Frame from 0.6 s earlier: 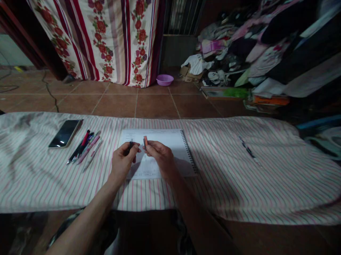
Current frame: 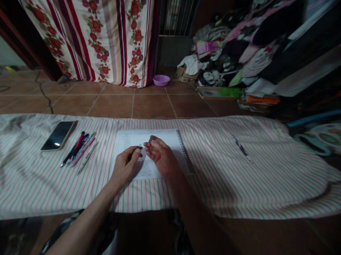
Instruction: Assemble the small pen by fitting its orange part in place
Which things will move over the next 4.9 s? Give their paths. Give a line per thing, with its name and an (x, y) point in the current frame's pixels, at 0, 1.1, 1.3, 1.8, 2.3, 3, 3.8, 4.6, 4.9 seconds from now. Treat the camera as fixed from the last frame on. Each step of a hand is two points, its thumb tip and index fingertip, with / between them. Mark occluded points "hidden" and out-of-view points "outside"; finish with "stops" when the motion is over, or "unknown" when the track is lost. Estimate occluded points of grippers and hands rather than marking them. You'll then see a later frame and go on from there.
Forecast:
small orange pen part: (147, 145) (152, 139) (152, 139) (149, 142) (143, 144) stops
left hand: (141, 150)/(143, 152) (142, 151)/(143, 150) (141, 150)/(142, 149) (140, 149)/(141, 147) (142, 150)/(143, 151) (142, 150)/(141, 155) (142, 150)/(143, 152) (141, 147)/(139, 149) (139, 146)/(138, 147)
right hand: (151, 141)/(152, 138) (152, 141)/(155, 134) (152, 143)/(156, 131) (149, 144)/(149, 141) (148, 147)/(142, 145) (148, 146)/(147, 139) (143, 148)/(141, 145) (145, 148)/(143, 143) (145, 146)/(146, 141)

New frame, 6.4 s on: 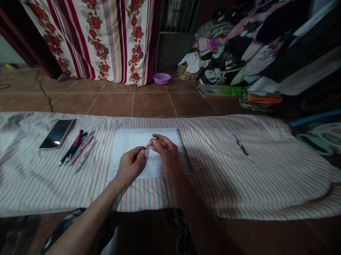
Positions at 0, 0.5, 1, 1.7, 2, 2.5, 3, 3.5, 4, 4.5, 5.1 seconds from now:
black pen barrel: (137, 154) (138, 153) (138, 154) (138, 153) (138, 152) (139, 153) (139, 153) (140, 154) (145, 150) (138, 145) (147, 150)
small orange pen part: (150, 143) (149, 144) (148, 144) (149, 145) (149, 146) (149, 148) (149, 149) (149, 152) (152, 150) (151, 145) (154, 146)
right hand: (154, 140)/(153, 136) (152, 141)/(151, 137) (152, 141)/(150, 137) (151, 144)/(151, 141) (151, 145)/(152, 143) (151, 147)/(153, 147) (151, 148)/(149, 147) (151, 150)/(150, 151) (153, 145)/(155, 154) (152, 143)/(152, 146) (155, 143)/(153, 144)

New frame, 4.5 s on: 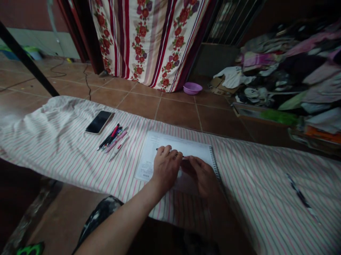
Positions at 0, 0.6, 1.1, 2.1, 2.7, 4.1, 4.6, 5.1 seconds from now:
black pen barrel: (169, 153) (177, 161) (176, 162) (176, 161) (176, 161) (176, 156) (178, 155) (175, 155)
left hand: (180, 159)/(181, 157) (177, 163)/(178, 164) (178, 164)/(178, 164) (177, 163)/(178, 163) (177, 162)/(178, 162) (175, 160)/(175, 160) (177, 159)/(178, 159) (178, 157)/(181, 151)
right hand: (188, 156)/(185, 159) (190, 157)/(186, 157) (191, 156)/(188, 162) (191, 158)/(190, 149) (192, 158)/(191, 152) (184, 164)/(178, 156) (183, 161)/(180, 154) (182, 161)/(179, 150)

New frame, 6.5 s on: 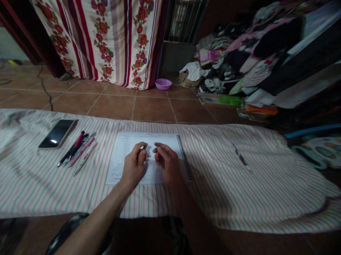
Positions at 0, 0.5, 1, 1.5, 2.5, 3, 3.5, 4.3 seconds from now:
black pen barrel: (142, 149) (143, 151) (145, 153) (137, 158) (144, 154) (147, 156) stops
left hand: (144, 151)/(147, 145) (148, 152)/(148, 148) (152, 154)/(152, 151) (141, 149)/(139, 144) (149, 151)/(148, 147) (152, 153)/(151, 150) (154, 154)/(154, 149) (154, 155)/(154, 148)
right hand: (158, 147)/(156, 145) (162, 143)/(159, 143) (162, 144)/(161, 137) (160, 143)/(161, 141) (161, 143)/(162, 140) (160, 144)/(160, 141) (161, 143)/(162, 140) (162, 143)/(163, 140)

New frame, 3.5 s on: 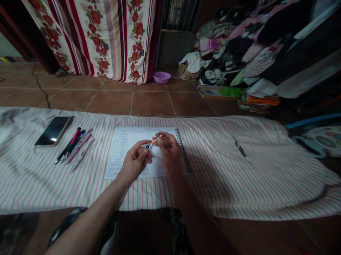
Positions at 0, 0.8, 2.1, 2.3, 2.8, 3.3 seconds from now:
small orange pen part: (155, 140) (157, 140) (153, 143) (153, 143) (152, 146) (153, 147)
left hand: (151, 148)/(152, 143) (152, 149)/(152, 142) (153, 150)/(151, 150) (153, 150)/(151, 150) (151, 152)/(153, 153) (148, 154)/(151, 152)
right hand: (158, 137)/(159, 134) (160, 136)/(161, 134) (155, 139)/(156, 136) (154, 139)/(155, 134) (154, 142)/(154, 138) (153, 144)/(155, 144)

